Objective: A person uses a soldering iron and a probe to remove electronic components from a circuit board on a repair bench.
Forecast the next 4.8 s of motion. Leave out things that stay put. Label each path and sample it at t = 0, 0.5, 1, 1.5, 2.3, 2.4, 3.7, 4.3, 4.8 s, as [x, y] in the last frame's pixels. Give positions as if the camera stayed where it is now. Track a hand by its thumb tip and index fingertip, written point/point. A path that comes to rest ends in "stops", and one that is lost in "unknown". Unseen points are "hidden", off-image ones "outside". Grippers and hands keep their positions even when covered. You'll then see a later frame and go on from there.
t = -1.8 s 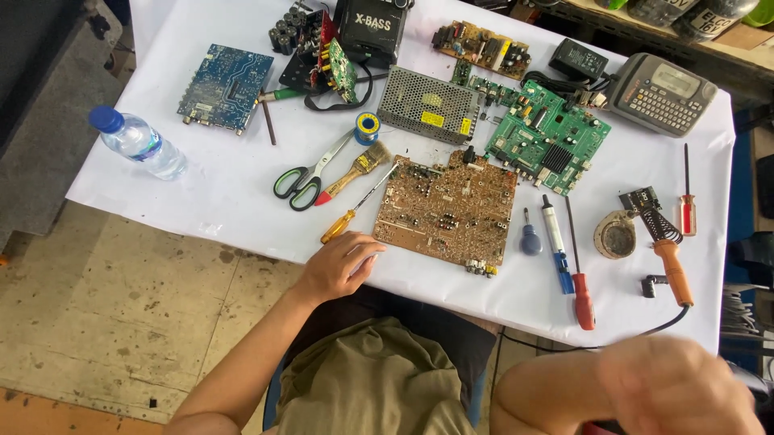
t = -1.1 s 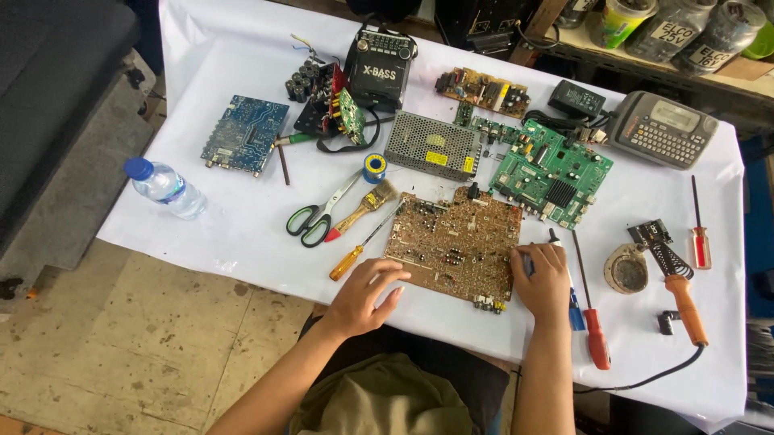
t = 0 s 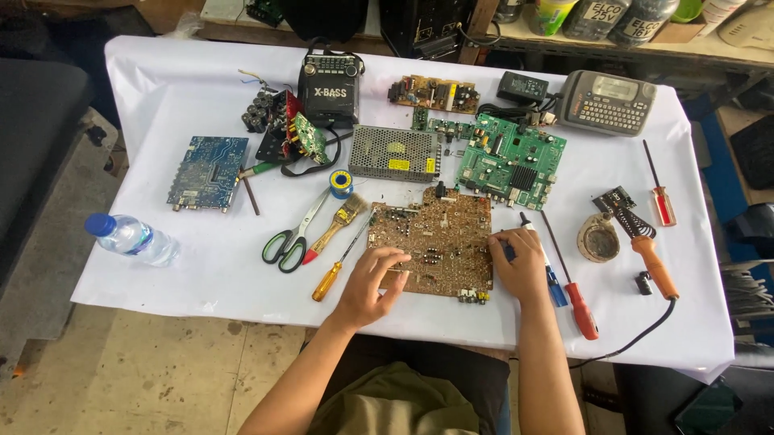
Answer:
left hand: [406, 276]/[411, 262] [399, 263]/[402, 247] [396, 255]/[398, 245] [350, 252]/[352, 241] [361, 245]/[360, 235] [364, 245]/[362, 236] [399, 241]/[385, 234] [391, 226]/[359, 216] [399, 213]/[367, 216]
right hand: [492, 238]/[494, 239] [497, 233]/[498, 235] [493, 235]/[495, 237] [506, 243]/[508, 235] [509, 238]/[512, 236] [509, 237]/[512, 235] [472, 241]/[480, 227] [483, 236]/[489, 230] [522, 253]/[519, 235]

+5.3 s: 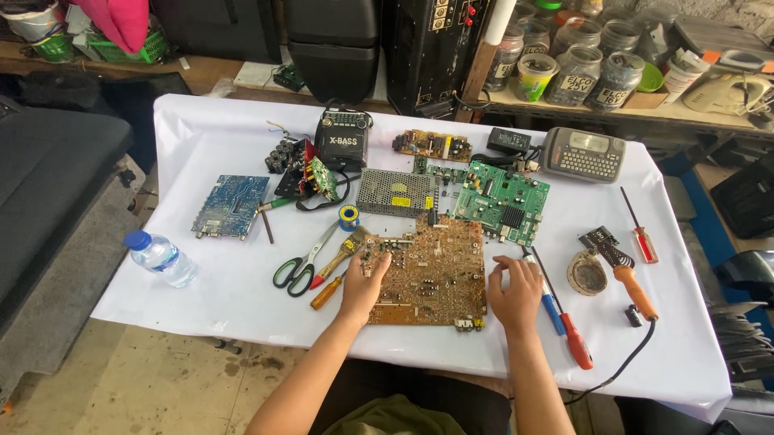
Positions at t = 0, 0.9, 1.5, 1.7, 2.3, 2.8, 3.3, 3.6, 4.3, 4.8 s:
large brown circuit board: [427, 274] [430, 260] [430, 228] [435, 221] stops
left hand: [394, 247]/[363, 251] [385, 242]/[366, 236] [382, 205]/[373, 205] [395, 192]/[375, 191] [402, 208]/[377, 196] [401, 211]/[379, 195] [400, 213]/[378, 198] [401, 212]/[378, 197] [405, 214]/[373, 190] [415, 222]/[406, 218]
right hand: [501, 270]/[497, 259] [511, 296]/[508, 277] [488, 218]/[486, 216] [495, 206]/[482, 207] [494, 210]/[484, 220] [478, 212]/[504, 194] [475, 211]/[507, 189] [471, 213]/[511, 191] [454, 217]/[476, 202] [454, 219]/[456, 218]

